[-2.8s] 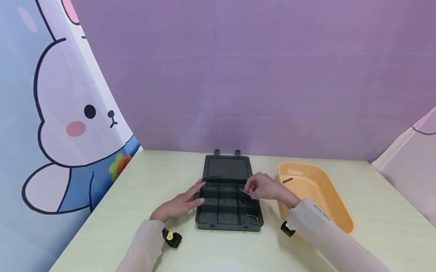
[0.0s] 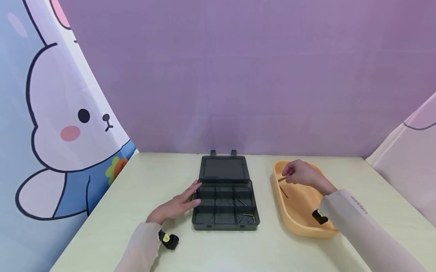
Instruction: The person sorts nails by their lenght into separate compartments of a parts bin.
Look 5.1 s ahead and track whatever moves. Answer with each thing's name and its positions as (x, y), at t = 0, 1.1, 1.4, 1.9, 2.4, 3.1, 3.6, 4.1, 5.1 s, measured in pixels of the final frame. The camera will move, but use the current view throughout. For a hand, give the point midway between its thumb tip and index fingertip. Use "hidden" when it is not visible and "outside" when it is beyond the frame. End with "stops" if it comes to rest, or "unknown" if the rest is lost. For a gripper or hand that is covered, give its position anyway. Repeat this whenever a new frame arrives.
thin metal nail: (284, 192) (284, 192) (284, 192) (284, 187) (284, 185) (286, 186) (285, 183) (283, 178) (285, 171)
right hand: (284, 180) (284, 188) (282, 189) (282, 189) (286, 188) (286, 188) (283, 186) (283, 181) (286, 174)

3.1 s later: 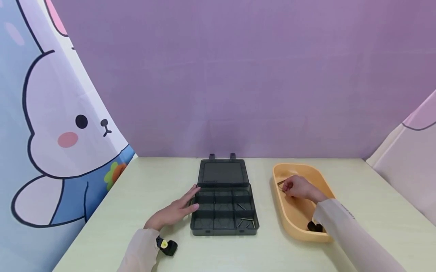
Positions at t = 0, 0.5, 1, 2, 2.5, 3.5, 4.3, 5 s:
thin metal nail: (285, 193) (284, 189) (282, 184) (284, 178) (271, 173) (246, 183) (242, 192) (239, 206)
right hand: (285, 195) (283, 192) (282, 187) (285, 180) (274, 178) (249, 187) (246, 196) (245, 200)

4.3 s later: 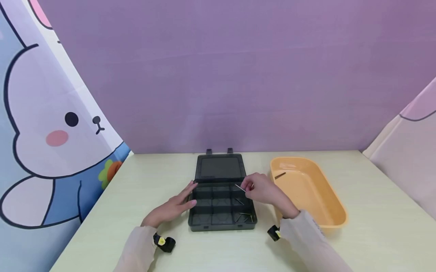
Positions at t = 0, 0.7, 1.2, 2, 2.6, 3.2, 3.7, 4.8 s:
thin metal nail: (240, 188) (237, 202) stops
thin metal nail: (280, 175) (280, 175) (280, 175) (280, 175) (280, 175) (280, 175) (279, 177) (280, 185)
long metal nail: (281, 176) (281, 176) (281, 176) (281, 176) (281, 176) (281, 176) (278, 178) (283, 187)
right hand: (244, 192) (243, 196) (243, 192) (261, 181) (275, 169) (276, 171) (276, 177) (283, 187)

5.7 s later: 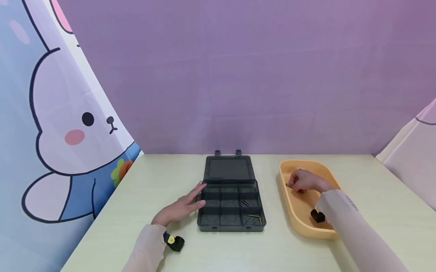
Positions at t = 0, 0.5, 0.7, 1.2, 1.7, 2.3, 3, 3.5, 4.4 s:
thin metal nail: (290, 186) (289, 182) (289, 181) (288, 177) (284, 173) (270, 175) (259, 181) (251, 188) (251, 190)
right hand: (292, 189) (290, 186) (290, 184) (290, 180) (286, 175) (272, 178) (260, 182) (252, 189) (253, 192)

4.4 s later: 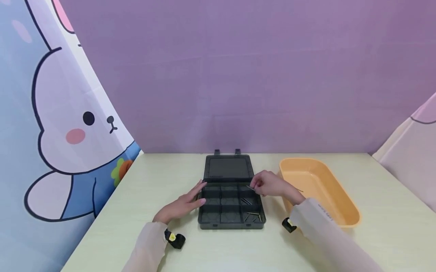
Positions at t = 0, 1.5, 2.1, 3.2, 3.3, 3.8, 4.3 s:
thin metal nail: (251, 188) (247, 204) stops
right hand: (253, 190) (249, 191) (263, 184) (292, 181) (294, 181) (293, 185) (291, 189)

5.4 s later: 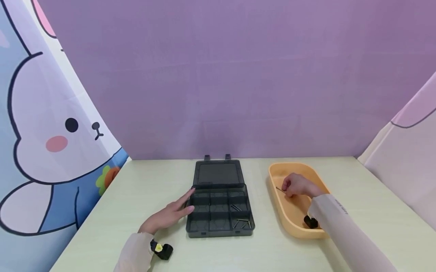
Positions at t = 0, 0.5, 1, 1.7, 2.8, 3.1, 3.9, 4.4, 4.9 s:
long metal nail: (282, 190) (282, 190) (281, 189) (279, 177) (249, 181) (243, 187) (236, 197) (235, 202) (235, 202)
right hand: (285, 195) (285, 195) (285, 194) (283, 182) (254, 185) (247, 191) (240, 200) (239, 200) (242, 197)

